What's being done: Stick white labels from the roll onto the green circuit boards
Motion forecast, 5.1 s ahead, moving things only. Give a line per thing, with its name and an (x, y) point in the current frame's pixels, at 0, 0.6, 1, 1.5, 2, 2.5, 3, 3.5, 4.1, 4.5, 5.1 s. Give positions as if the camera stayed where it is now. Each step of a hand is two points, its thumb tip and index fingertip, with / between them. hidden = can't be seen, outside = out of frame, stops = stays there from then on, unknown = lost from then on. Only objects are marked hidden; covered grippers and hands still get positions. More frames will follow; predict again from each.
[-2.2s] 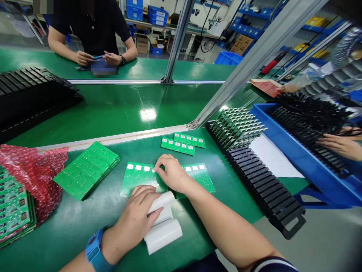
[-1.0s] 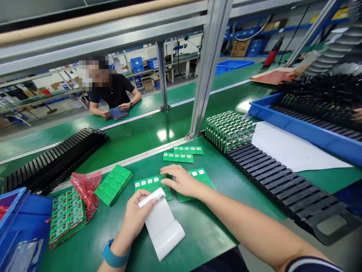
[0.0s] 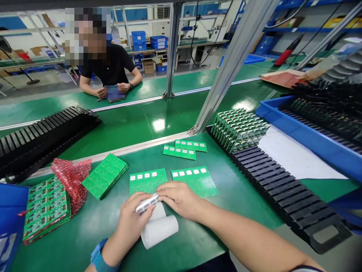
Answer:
white label roll: (157, 222) (156, 222) (156, 221) (160, 229) (161, 229) (161, 231) (148, 240) (152, 233) (153, 235) (154, 234) (154, 226)
small white label: hidden hidden hidden (161, 173) (161, 173) (162, 173) (162, 168) (162, 163) stops
left hand: (152, 204)/(154, 199) (151, 204)/(154, 199) (151, 203)/(152, 199) (156, 209)/(160, 205) (157, 209)/(161, 205) (157, 210)/(160, 205) (144, 219)/(138, 210) (146, 215)/(142, 207) (145, 215)/(145, 210) (145, 215)/(144, 209) (147, 212)/(148, 208)
right hand: (159, 196)/(153, 199) (158, 196)/(153, 199) (160, 197)/(155, 201) (162, 171)/(163, 173) (162, 173)/(163, 174) (162, 174)/(162, 168) (156, 193)/(153, 176) (151, 209)/(144, 206) (149, 208)/(145, 210) (148, 208)/(145, 212) (146, 178)/(147, 181)

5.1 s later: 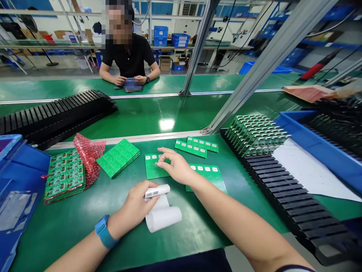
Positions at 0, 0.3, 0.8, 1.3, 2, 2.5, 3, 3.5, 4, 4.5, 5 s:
white label roll: (162, 209) (158, 210) (157, 208) (158, 208) (156, 203) (154, 210) (154, 208) (154, 209) (155, 206) stops
small white label: (157, 164) (150, 168) (150, 170) stops
left hand: (156, 195)/(157, 192) (152, 195)/(156, 191) (152, 197)/(154, 191) (152, 197)/(154, 191) (151, 193)/(149, 183) (151, 192)/(146, 177) (151, 192)/(147, 177) (152, 193)/(146, 177) (152, 192)/(151, 188) stops
right hand: (158, 164)/(160, 168) (150, 168)/(152, 170) (150, 170)/(151, 172) (151, 170)/(152, 172) (151, 170)/(150, 166) (148, 187)/(145, 191) (149, 187)/(146, 188) (148, 187)/(146, 193) (156, 175)/(156, 179) (156, 170)/(157, 173) (156, 168)/(157, 170)

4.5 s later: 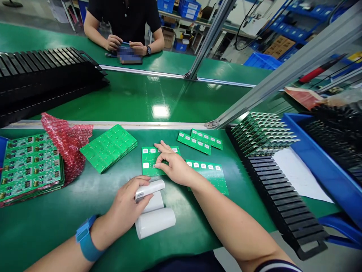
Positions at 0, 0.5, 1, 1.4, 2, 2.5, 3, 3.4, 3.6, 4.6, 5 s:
white label roll: (154, 209) (154, 207) (154, 206) (154, 206) (154, 205) (150, 215) (149, 216) (149, 217) (148, 217) (155, 208) (155, 208)
left hand: (148, 192)/(149, 187) (147, 190)/(148, 186) (147, 189)/(148, 186) (147, 189)/(148, 186) (147, 189)/(147, 186) (144, 191)/(138, 166) (142, 191)/(140, 167) (142, 193)/(141, 168) (143, 193)/(142, 171) (148, 191)/(149, 186) (148, 191)/(149, 186)

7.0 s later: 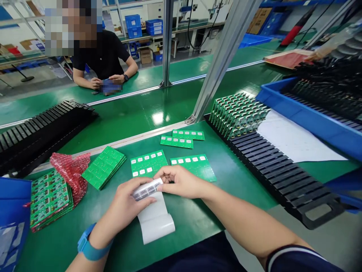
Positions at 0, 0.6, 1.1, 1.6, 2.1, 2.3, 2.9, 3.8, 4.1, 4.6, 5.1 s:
white label roll: (154, 212) (152, 208) (152, 207) (155, 204) (155, 204) (155, 204) (154, 204) (153, 206) (155, 203) stops
right hand: (156, 190)/(154, 183) (154, 185)/(150, 187) (156, 181)/(155, 185) (157, 166)/(159, 168) (157, 167)/(158, 169) (158, 168)/(159, 168) (152, 178)/(147, 174) (150, 188)/(147, 192) (164, 163)/(165, 165) stops

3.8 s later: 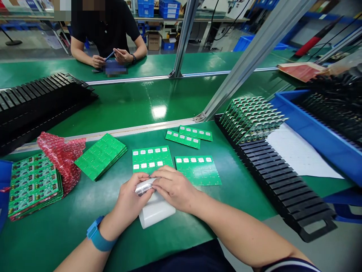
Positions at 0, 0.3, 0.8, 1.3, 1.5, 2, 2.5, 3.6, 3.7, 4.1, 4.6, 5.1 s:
white label roll: (156, 206) (156, 202) (157, 201) (157, 201) (157, 201) (157, 201) (157, 201) (148, 188) (152, 202) (154, 210) (157, 207) (161, 212)
green circuit board: (197, 170) (197, 170) (197, 170) (197, 170) (197, 170) (197, 170) (197, 170) (186, 182) (183, 183) (177, 170) (179, 159) (179, 159)
small white label: hidden (171, 157) (168, 161) (167, 162) (168, 162) (167, 162) (166, 162) (157, 144) stops
left hand: (152, 186)/(149, 178) (151, 186)/(152, 181) (153, 187)/(153, 182) (152, 187)/(153, 182) (152, 187)/(152, 182) (153, 187)/(153, 182) (153, 187)/(152, 182) (148, 177)/(144, 173) (152, 184)/(148, 179) (157, 193)/(152, 185) (154, 192)/(149, 176) (154, 190)/(152, 175)
right hand: (153, 186)/(150, 190) (171, 160)/(172, 163) (169, 160)/(170, 162) (168, 161)/(170, 164) (168, 161)/(170, 163) (168, 161)/(170, 163) (165, 161)/(169, 148) (187, 195)/(188, 168) (184, 196)/(184, 169) (168, 194)/(162, 167) (164, 185)/(158, 175) (155, 190)/(150, 192)

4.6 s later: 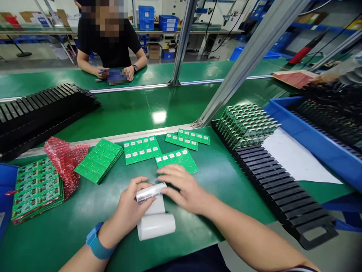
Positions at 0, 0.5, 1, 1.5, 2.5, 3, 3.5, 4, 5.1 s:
white label roll: (155, 212) (159, 216) (160, 218) (161, 217) (167, 214) (167, 214) (167, 214) (168, 214) (163, 211)
left hand: (152, 196)/(147, 180) (152, 195)/(150, 180) (154, 197)/(151, 180) (155, 198)/(152, 184) (162, 198)/(164, 193) (162, 199)/(164, 193) (162, 200)/(164, 193) (162, 199)/(164, 194) (158, 205)/(160, 195)
right hand: (162, 189)/(156, 179) (153, 194)/(148, 196) (153, 195)/(150, 198) (157, 196)/(154, 200) (164, 171)/(165, 174) (164, 171)/(164, 174) (165, 170)/(165, 173) (164, 171)/(165, 174) (160, 170)/(160, 157)

